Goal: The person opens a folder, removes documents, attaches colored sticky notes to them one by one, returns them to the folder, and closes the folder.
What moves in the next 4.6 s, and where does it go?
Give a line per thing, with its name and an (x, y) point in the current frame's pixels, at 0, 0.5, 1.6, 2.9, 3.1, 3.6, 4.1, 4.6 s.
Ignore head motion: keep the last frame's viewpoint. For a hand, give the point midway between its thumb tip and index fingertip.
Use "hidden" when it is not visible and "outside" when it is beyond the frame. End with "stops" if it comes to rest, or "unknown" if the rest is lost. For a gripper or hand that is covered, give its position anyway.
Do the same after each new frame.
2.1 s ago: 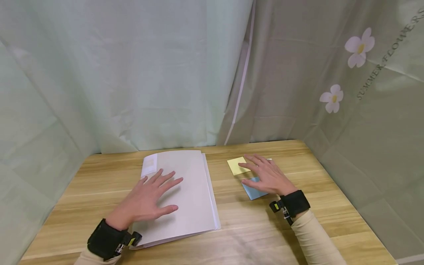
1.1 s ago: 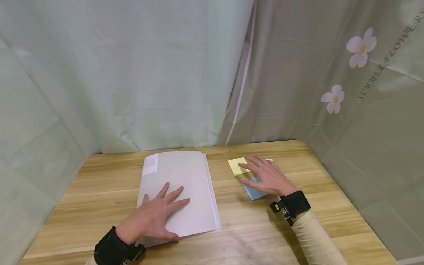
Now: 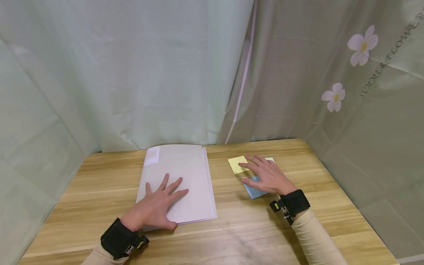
left hand: (176, 209) (178, 206) (159, 187) (156, 187) (157, 188) (157, 188) (148, 187) (142, 186)
right hand: (235, 173) (234, 173) (233, 175) (193, 210) (192, 210) (197, 211) stops

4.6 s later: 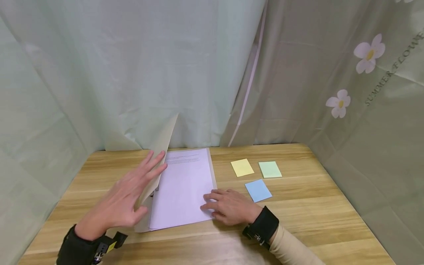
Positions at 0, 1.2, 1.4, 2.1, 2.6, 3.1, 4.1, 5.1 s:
white folder with metal clip: (174, 184) (168, 185) (166, 186) (157, 182) (153, 180) (152, 180) (150, 181) (149, 185)
left hand: (148, 185) (130, 180) (126, 179) (101, 176) (80, 177) (80, 177) (79, 190) (90, 198)

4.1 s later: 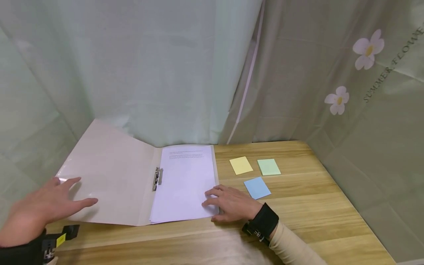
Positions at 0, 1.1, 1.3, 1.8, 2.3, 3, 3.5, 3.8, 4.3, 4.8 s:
white folder with metal clip: (148, 182) (148, 185) (148, 185) (148, 187) (148, 187) (148, 187) (148, 187) (149, 188) (155, 191) (161, 194)
left hand: (77, 192) (89, 200) (91, 200) (95, 205) (103, 208) (136, 204) (137, 204) (140, 206) (144, 210) (150, 215)
right hand: (201, 213) (201, 213) (201, 213) (202, 213) (202, 213) (202, 212) (203, 213) (205, 213) (209, 215) (216, 218)

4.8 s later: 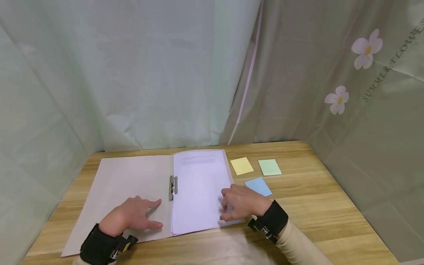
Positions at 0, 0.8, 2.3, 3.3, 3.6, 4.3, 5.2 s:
yellow sticky note pad: (242, 166) (242, 166) (242, 166) (247, 165) (256, 164) stops
green sticky note pad: (270, 167) (270, 167) (270, 167) (270, 167) (277, 164) stops
blue sticky note pad: (259, 187) (259, 187) (259, 187) (259, 187) (259, 187) (256, 189) (272, 186)
left hand: (153, 215) (154, 218) (171, 228) stops
right hand: (217, 218) (217, 218) (233, 182) (236, 186) (244, 183) (239, 188) (251, 190)

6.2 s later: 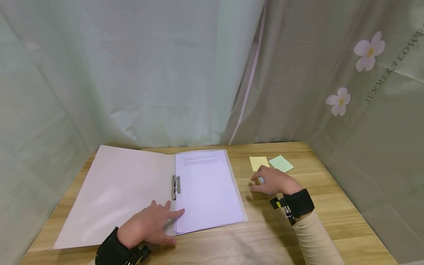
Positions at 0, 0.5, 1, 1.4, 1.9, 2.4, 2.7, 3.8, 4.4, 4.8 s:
white folder with metal clip: (164, 194) (176, 195) stops
left hand: (174, 228) (184, 234) stops
right hand: (244, 187) (243, 188) (231, 183) (209, 184) (182, 189) (179, 200) stops

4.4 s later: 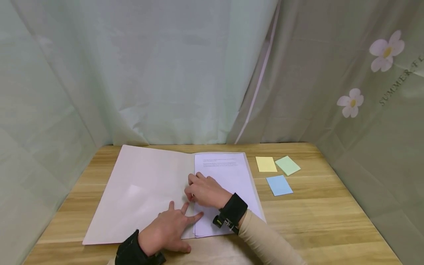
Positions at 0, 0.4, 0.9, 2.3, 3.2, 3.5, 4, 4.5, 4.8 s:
right hand: (186, 202) (186, 200) (185, 199) (188, 176) (181, 190) (181, 189) (183, 179) (182, 184) (188, 179)

